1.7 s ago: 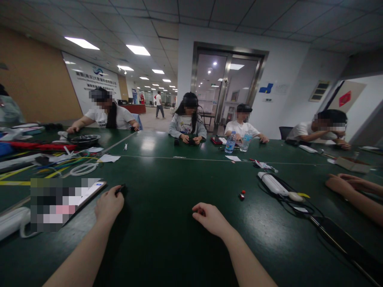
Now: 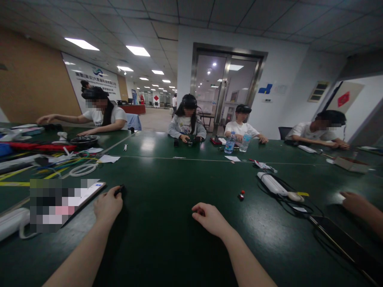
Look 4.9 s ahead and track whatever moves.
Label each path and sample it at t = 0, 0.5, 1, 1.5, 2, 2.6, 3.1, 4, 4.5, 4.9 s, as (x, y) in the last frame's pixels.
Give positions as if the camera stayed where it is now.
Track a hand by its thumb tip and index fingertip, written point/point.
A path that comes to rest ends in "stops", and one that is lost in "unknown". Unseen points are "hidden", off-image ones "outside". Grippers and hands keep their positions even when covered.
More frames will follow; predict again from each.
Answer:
black computer mouse: (119, 191) (182, 221) (182, 221) (181, 222) (181, 222) (181, 222) (180, 221) (180, 219) (181, 221) (141, 192)
small USB receiver: hidden hidden (220, 188) hidden hidden (218, 187) (211, 189) (187, 217) hidden hidden
left hand: (120, 191)/(119, 188) (179, 229)/(185, 210) (178, 228)/(186, 213) (179, 229)/(188, 218) (179, 228)/(188, 218) (178, 228)/(187, 216) (178, 228)/(187, 216) (178, 228)/(185, 209) (180, 228)/(188, 217) (138, 194)/(143, 189)
right hand: (194, 215)/(192, 211) (188, 231)/(185, 221) (215, 187)/(216, 186) (219, 187)/(220, 184) (219, 186)/(219, 184) (215, 188)/(217, 185) (208, 191)/(209, 186) (186, 225)/(185, 218) (186, 229)/(183, 221) (196, 211)/(193, 205)

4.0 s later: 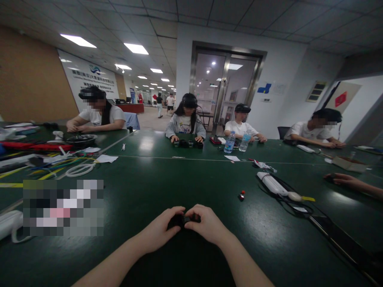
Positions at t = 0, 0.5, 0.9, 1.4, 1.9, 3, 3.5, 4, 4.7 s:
black computer mouse: (180, 221) (180, 222) (140, 193) (114, 191) stops
left hand: (178, 230)/(184, 210) (180, 229)/(188, 219) (136, 195)/(142, 190) (111, 192)/(112, 188) stops
right hand: (186, 226)/(185, 220) (186, 230)/(183, 222) (196, 212)/(193, 206) (196, 214)/(192, 210) stops

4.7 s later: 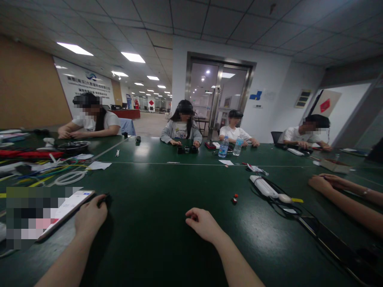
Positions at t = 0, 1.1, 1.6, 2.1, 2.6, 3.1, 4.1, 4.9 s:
black computer mouse: (106, 199) (172, 229) stops
left hand: (104, 199)/(103, 196) (171, 238)/(178, 214) (170, 237)/(177, 216) stops
right hand: (188, 221)/(185, 215) (180, 237)/(178, 230) (203, 198)/(204, 194) stops

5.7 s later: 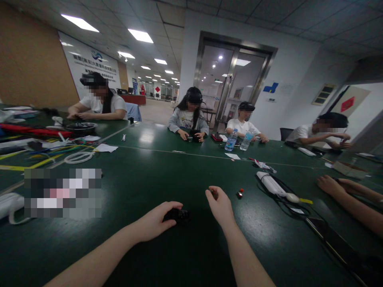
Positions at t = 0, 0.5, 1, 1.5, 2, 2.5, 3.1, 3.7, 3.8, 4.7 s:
black computer mouse: (177, 215) (176, 215) (176, 214) (176, 215) (182, 209) (111, 182) stops
left hand: (174, 223)/(182, 206) (173, 223)/(181, 206) (175, 223)/(184, 207) (175, 222)/(182, 214) (170, 217)/(180, 213) (109, 184)/(109, 179) stops
right hand: (208, 191)/(209, 187) (205, 194)/(206, 190) (183, 218)/(179, 212) (183, 221)/(177, 216) (187, 214)/(184, 206) (196, 206)/(193, 201) stops

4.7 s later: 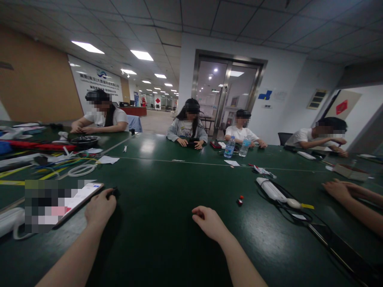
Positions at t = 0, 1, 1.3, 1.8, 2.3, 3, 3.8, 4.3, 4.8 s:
black computer mouse: (114, 193) (113, 192) (112, 193) (182, 221) (179, 223) stops
left hand: (112, 194)/(112, 190) (112, 193)/(110, 189) (110, 193)/(104, 189) (176, 228)/(181, 208) (176, 231)/(181, 210) (175, 231)/(180, 212) stops
right hand: (194, 216)/(192, 212) (195, 217)/(191, 212) (194, 216)/(192, 212) (186, 233)/(184, 217) (199, 203)/(198, 201) (210, 196)/(209, 194) (210, 196)/(208, 197) (207, 200)/(207, 197) (206, 201)/(205, 199)

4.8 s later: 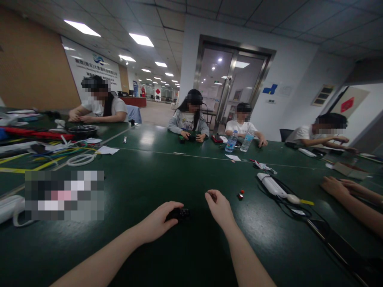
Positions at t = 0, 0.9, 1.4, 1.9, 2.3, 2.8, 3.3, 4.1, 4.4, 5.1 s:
black computer mouse: (178, 213) (179, 213) (179, 214) (178, 214) (178, 216) (182, 215) (117, 183) stops
left hand: (176, 221)/(183, 206) (176, 221)/(183, 207) (176, 222)/(182, 203) (177, 222)/(184, 206) (177, 222)/(186, 213) (174, 221)/(186, 217) (117, 185)/(111, 180) (117, 183)/(116, 181) stops
right hand: (208, 194)/(207, 192) (207, 196)/(206, 193) (193, 205)/(190, 199) (185, 219)/(181, 214) (183, 220)/(180, 215) (186, 219)/(180, 212) (192, 212)/(188, 206) stops

